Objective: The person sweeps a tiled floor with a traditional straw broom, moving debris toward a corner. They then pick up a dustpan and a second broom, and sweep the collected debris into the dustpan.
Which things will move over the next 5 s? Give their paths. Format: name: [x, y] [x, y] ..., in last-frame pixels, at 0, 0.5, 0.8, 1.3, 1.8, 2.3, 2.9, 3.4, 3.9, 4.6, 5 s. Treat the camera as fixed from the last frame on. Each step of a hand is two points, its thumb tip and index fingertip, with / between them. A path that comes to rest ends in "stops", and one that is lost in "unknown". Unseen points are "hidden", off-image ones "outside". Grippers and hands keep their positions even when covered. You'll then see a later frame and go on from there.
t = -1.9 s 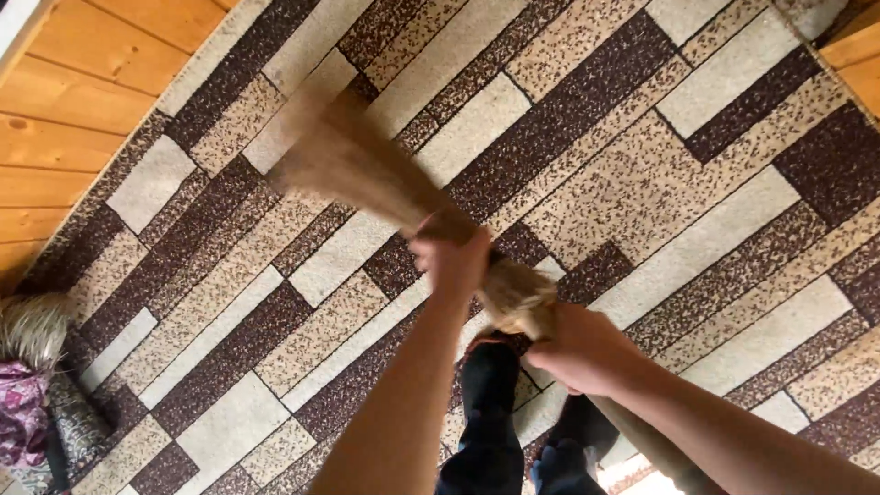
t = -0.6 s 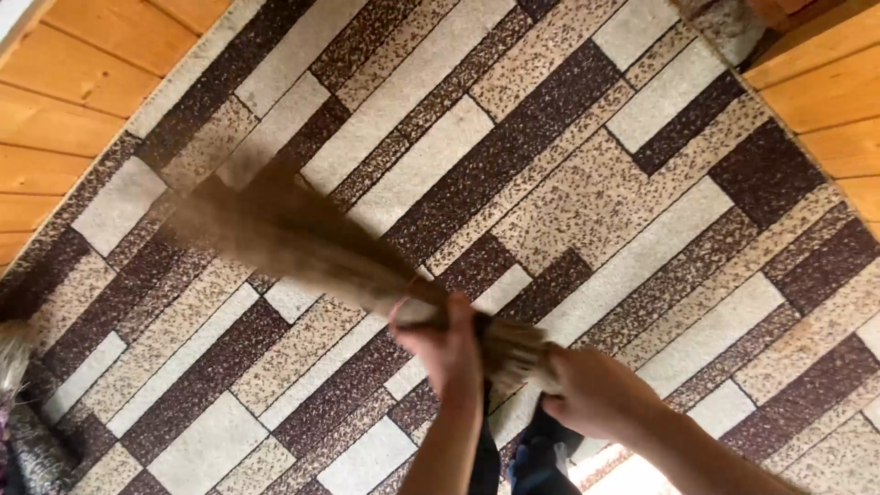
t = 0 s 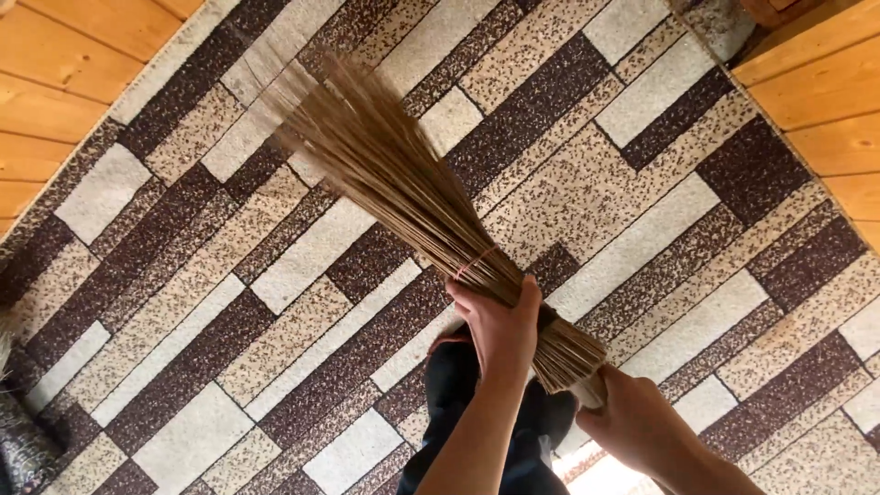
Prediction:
straw broom with wooden handle: [472, 261] [460, 294] [550, 214] [518, 268] [479, 399] [474, 457] [249, 450] [252, 417] [201, 434] [100, 317] [92, 292]
left hand: [528, 287]/[460, 276] [518, 291]/[465, 303] [606, 251]/[514, 226] [471, 294]/[439, 281] [382, 448]/[371, 392] outside [161, 484]/outside [133, 457]/[126, 477] [54, 449]/[12, 478] outside outside
right hand: [581, 413]/[582, 394] [623, 395]/[609, 376] [602, 416]/[617, 423] [512, 452]/[513, 447] outside outside outside [156, 484]/[122, 437] [165, 433]/[204, 478] [115, 290]/[147, 317] [103, 272]/[135, 287]

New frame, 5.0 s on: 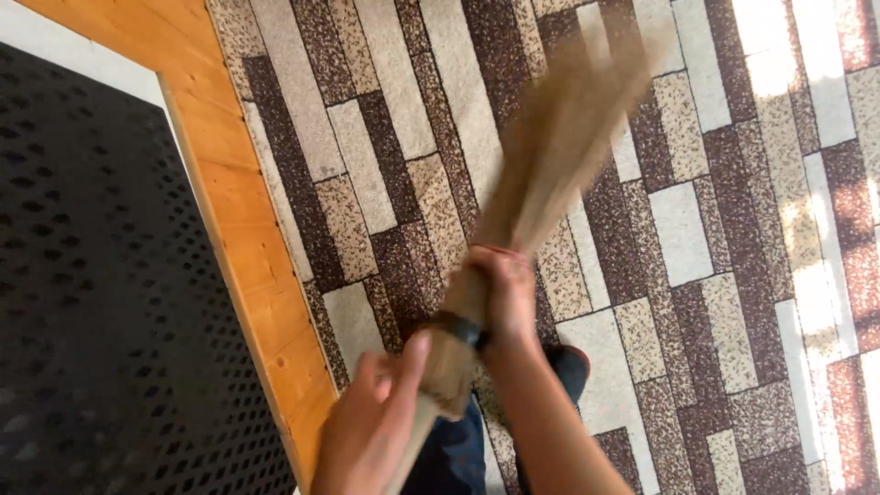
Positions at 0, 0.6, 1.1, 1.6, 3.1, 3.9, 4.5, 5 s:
straw broom with wooden handle: [500, 250] [519, 284] [534, 219] [630, 312] [669, 242] [736, 237] [613, 129] [732, 207]
left hand: [454, 351]/[416, 353] [498, 303]/[470, 350] [513, 260]/[493, 301] [576, 297]/[549, 335] [571, 348]/[566, 334] [632, 352]/[617, 333] [611, 358]/[590, 349] [634, 335]/[618, 317]
right hand: [478, 255]/[493, 256] [488, 288]/[484, 301] [525, 238]/[495, 240] [582, 317]/[558, 321] [602, 259]/[615, 275] [670, 258]/[707, 263] [587, 202]/[587, 186] [675, 226]/[695, 242]

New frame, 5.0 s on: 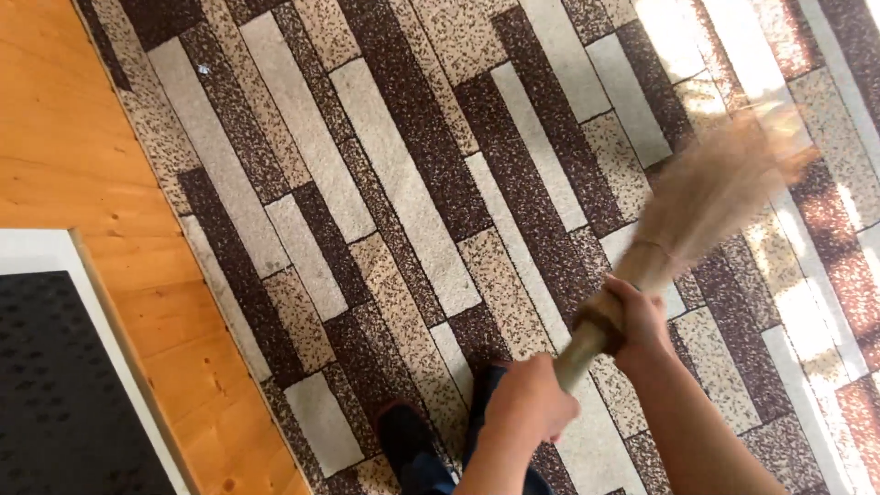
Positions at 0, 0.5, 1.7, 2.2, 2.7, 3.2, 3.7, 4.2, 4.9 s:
straw broom with wooden handle: [652, 256] [496, 191] [622, 92] [595, 13] outside outside outside outside outside
left hand: [568, 408]/[556, 385] [570, 412]/[552, 392] [699, 289]/[692, 281] [615, 114]/[630, 160] [720, 96]/[729, 151] [661, 72]/[692, 109] outside/[799, 18] [625, 58]/[676, 79] [571, 47]/[612, 64]
right hand: [601, 280]/[631, 290] [484, 263]/[516, 214] [652, 119]/[689, 111] [576, 72]/[600, 65] [683, 44]/[707, 26] [602, 42]/[606, 23] outside [562, 23]/outside [523, 11]/outside

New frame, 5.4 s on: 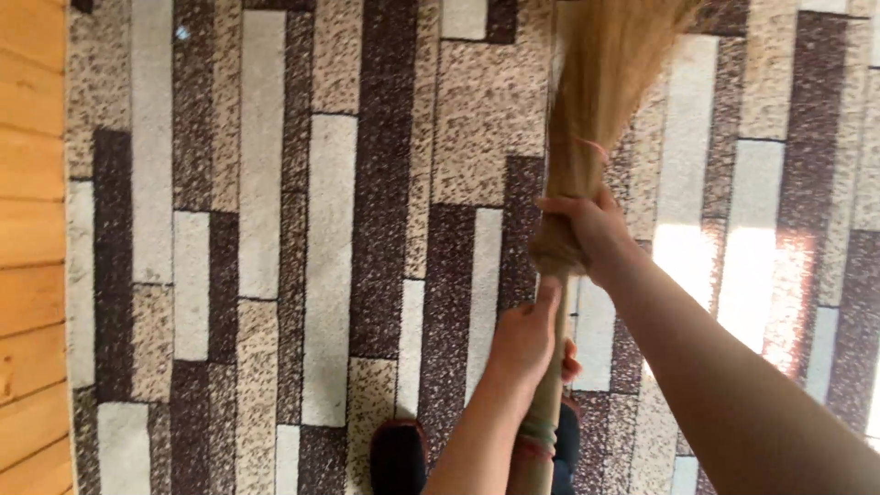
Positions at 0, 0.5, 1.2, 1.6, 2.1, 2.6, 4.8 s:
straw broom with wooden handle: [577, 148] [577, 271] [514, 317] [318, 287] [326, 324] [405, 380] [476, 243]
left hand: [551, 279]/[569, 330] [501, 417]/[500, 469] [442, 466]/outside [326, 477]/outside [268, 482]/outside outside [561, 383]/[584, 415]
right hand: [527, 213]/[557, 191] [515, 329]/[569, 294] [453, 379]/[492, 357] [284, 387]/[345, 320] [265, 393]/[341, 346] [351, 409]/[398, 385] [534, 373]/[536, 266]

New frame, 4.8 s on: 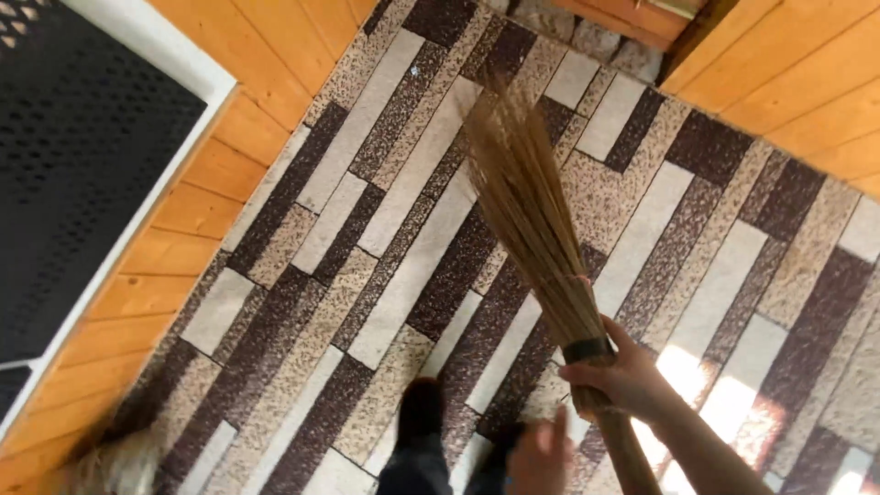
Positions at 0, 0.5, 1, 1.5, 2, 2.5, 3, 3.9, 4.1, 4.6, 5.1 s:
straw broom with wooden handle: [562, 286] [526, 294] [519, 317] [539, 333] [653, 300] [584, 174] [602, 212] [524, 245] [512, 204] [486, 361] [418, 293]
left hand: [568, 411]/[571, 448] [564, 332]/[559, 356] [570, 326]/[573, 326] [575, 292]/[583, 304] [679, 227]/[704, 245] [640, 99]/[638, 113] [632, 161]/[644, 167] [548, 208]/[558, 240] [555, 165]/[541, 209] [490, 316]/[505, 319] [449, 254]/[457, 293]
right hand: [567, 379]/[591, 320] [564, 372]/[573, 303] [572, 333]/[554, 307] [684, 278]/[668, 281] [728, 219]/[724, 210] [772, 74]/[754, 70] [746, 107]/[749, 86] [647, 210]/[652, 203] [670, 189]/[659, 167] [577, 278]/[569, 276] [551, 257]/[538, 255]

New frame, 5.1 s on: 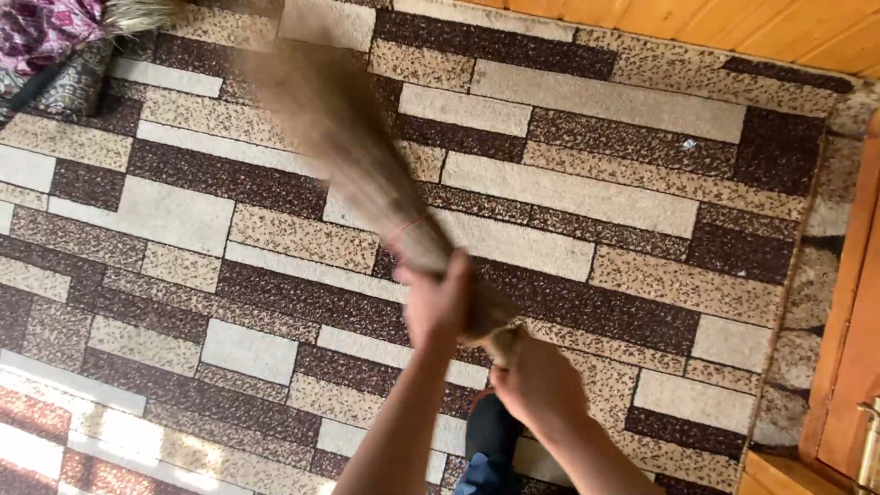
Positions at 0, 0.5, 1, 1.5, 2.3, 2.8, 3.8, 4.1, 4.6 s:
straw broom with wooden handle: [410, 231] [456, 271] [514, 257] [362, 335] [316, 290] [471, 201] [422, 239] [496, 215] [425, 218]
left hand: [462, 256]/[425, 274] [505, 294]/[465, 308] [529, 296]/[504, 310] [399, 440]/[392, 409] [354, 362]/[332, 343] [465, 272]/[451, 256] [442, 348]/[418, 321] [499, 298]/[477, 276] [529, 305]/[497, 278]
right hand: [498, 371]/[497, 354] [516, 404]/[535, 400] [508, 379]/[529, 438] [430, 420]/[426, 436] [357, 370]/[369, 382] [449, 268]/[423, 307] [429, 340]/[410, 375] [482, 281]/[469, 308] [436, 317]/[440, 360]

